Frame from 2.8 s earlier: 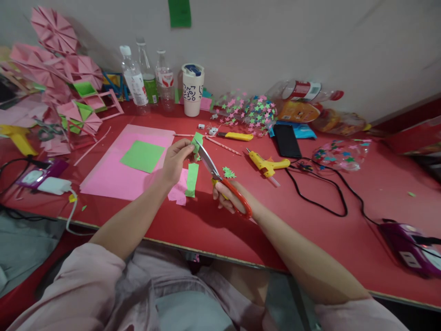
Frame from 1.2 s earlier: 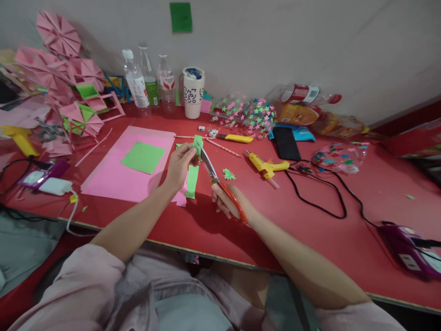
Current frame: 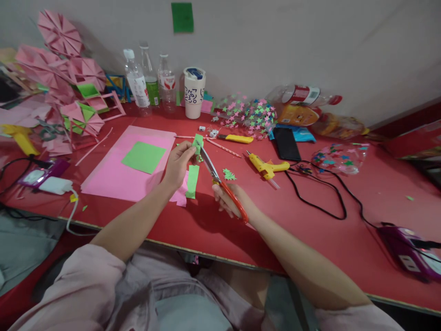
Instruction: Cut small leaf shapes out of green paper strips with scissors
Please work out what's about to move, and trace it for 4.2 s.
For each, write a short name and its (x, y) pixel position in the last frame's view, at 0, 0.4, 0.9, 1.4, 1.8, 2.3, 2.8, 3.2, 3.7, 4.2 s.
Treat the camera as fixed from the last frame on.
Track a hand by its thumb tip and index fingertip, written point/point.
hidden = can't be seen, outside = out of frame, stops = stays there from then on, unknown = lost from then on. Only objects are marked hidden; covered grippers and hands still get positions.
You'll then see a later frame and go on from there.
small green paper piece: (198, 143) (196, 143) (192, 139) (189, 141) stops
left hand: (196, 147)/(194, 156) (189, 141)/(188, 149) (191, 142)/(189, 148) (190, 145)/(189, 151) (190, 145)/(190, 151) (190, 145)/(191, 151) (189, 145)/(190, 149) stops

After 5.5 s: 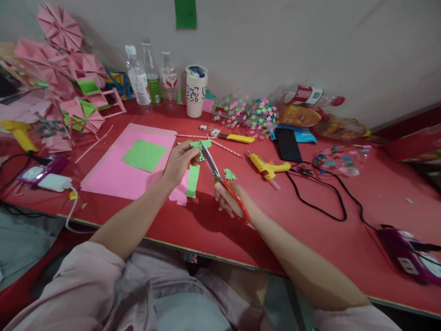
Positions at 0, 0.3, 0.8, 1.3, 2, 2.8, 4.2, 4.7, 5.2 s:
left hand: (198, 149)/(196, 155) (198, 148)/(197, 156) (194, 146)/(190, 153) (195, 145)/(193, 151) (191, 142)/(192, 148) (192, 142)/(192, 148) (193, 145)/(192, 150) (193, 145)/(190, 149) (197, 145)/(193, 152)

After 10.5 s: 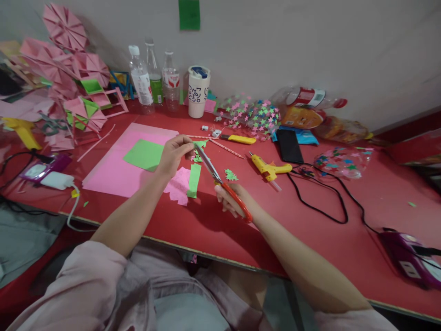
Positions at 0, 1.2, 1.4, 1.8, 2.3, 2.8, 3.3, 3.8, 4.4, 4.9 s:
red-handled scissors: (220, 182) (221, 182) (221, 182) (220, 182) (226, 176) (230, 174) (233, 174) (221, 182) stops
small green paper piece: (196, 144) (200, 141) (200, 142) (202, 143) (207, 159) (217, 184) (217, 170) (197, 146) stops
left hand: (193, 145)/(192, 147) (197, 147)/(194, 152) (198, 147)/(194, 153) (199, 149)/(195, 153) (205, 158)/(200, 161) (215, 188)/(213, 190) (215, 172)/(213, 174) (194, 150)/(192, 153) stops
right hand: (212, 184)/(221, 199) (212, 183)/(221, 200) (211, 184)/(220, 199) (213, 183)/(220, 200) (216, 179)/(223, 193) (219, 184)/(223, 188) (218, 181)/(225, 189) (210, 190)/(219, 198) stops

